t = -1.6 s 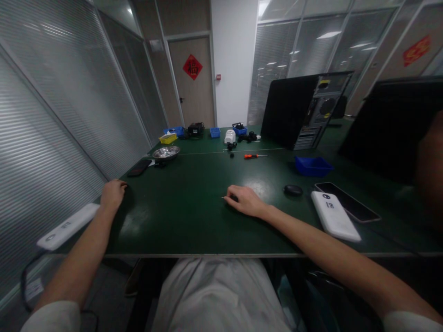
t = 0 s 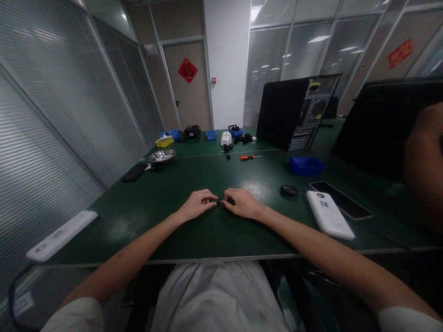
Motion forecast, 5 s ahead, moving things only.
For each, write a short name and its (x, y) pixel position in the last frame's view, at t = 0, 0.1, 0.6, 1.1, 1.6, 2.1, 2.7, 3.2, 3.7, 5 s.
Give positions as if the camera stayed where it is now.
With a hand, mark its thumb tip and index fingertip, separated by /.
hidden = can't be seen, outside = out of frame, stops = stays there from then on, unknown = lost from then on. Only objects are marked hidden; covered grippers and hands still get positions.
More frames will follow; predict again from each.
small black cap piece: (216, 201) (217, 202) (217, 202) (217, 202) (215, 200) (218, 200) (145, 188) (124, 191) stops
left hand: (216, 204)/(219, 201) (216, 204)/(219, 201) (216, 204)/(219, 202) (216, 204)/(220, 205) (214, 198)/(219, 201) (218, 203)/(220, 201) (146, 188)/(148, 186) (125, 190)/(126, 189) (125, 192)/(127, 190) (124, 191)/(124, 192)

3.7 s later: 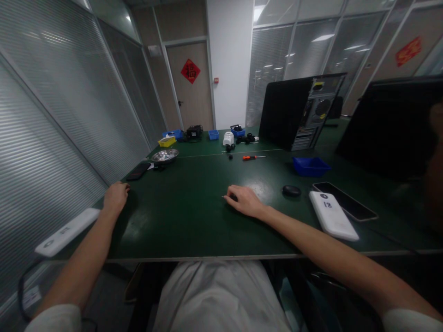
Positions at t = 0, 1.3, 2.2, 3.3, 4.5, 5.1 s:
small black cap piece: (129, 189) (127, 191) (219, 201) (218, 199) (135, 191) (128, 191)
left hand: (129, 190)/(130, 189) (128, 190)/(127, 190) (218, 202)/(219, 200) (216, 197)/(219, 199) (138, 192)/(140, 189) (128, 191)/(127, 188)

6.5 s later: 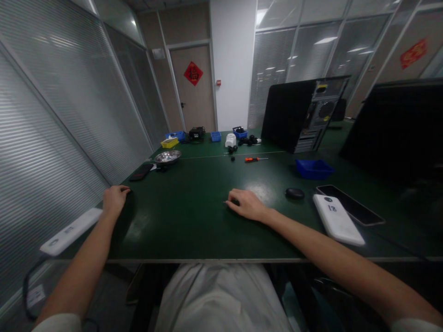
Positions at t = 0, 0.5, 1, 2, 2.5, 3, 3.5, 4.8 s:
small black cap piece: (130, 191) (130, 192) (205, 195) (222, 202) (221, 202) (220, 203) (221, 204) (183, 188)
left hand: (129, 190)/(129, 189) (129, 192)/(128, 193) (201, 196)/(202, 196) (219, 204)/(223, 202) (219, 204)/(222, 202) (219, 204)/(222, 203) (219, 205)/(224, 204) (183, 191)/(186, 187)

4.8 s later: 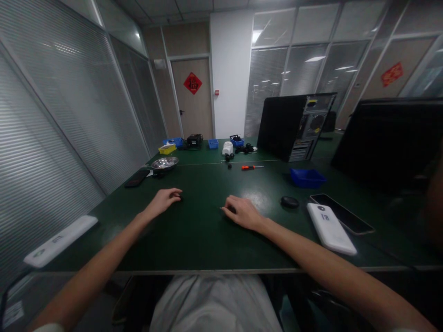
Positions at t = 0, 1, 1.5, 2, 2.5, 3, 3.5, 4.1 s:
small black cap piece: (180, 196) (120, 201) (120, 199) (120, 200) (200, 202) (219, 211) stops
left hand: (179, 200)/(182, 195) (118, 201)/(119, 199) (118, 200)/(120, 198) (118, 200)/(117, 202) (196, 204)/(197, 203) (218, 213)/(219, 210) stops

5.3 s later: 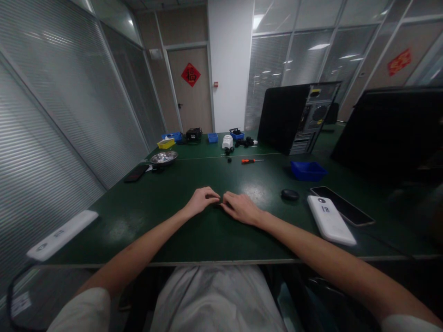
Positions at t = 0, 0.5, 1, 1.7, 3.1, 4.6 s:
small black cap piece: (220, 199) (220, 204) (180, 190) (127, 191) hidden hidden
left hand: (219, 200)/(220, 199) (219, 207)/(221, 204) (178, 194)/(182, 189) (126, 191)/(126, 189) unknown

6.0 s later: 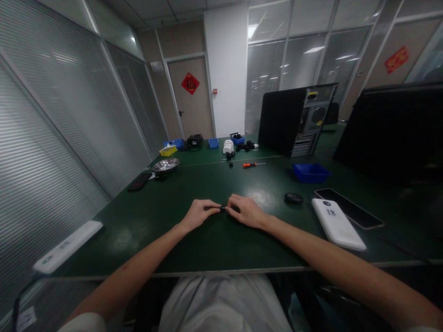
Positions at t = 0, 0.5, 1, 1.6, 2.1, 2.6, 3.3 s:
small black cap piece: (221, 209) (222, 210) (222, 211) (219, 206) (222, 211) (177, 196) (127, 202)
left hand: (219, 211)/(223, 208) (219, 211)/(223, 208) (221, 213)/(224, 211) (219, 205)/(221, 206) (221, 213)/(224, 209) (175, 200)/(179, 195) (125, 203)/(127, 202)

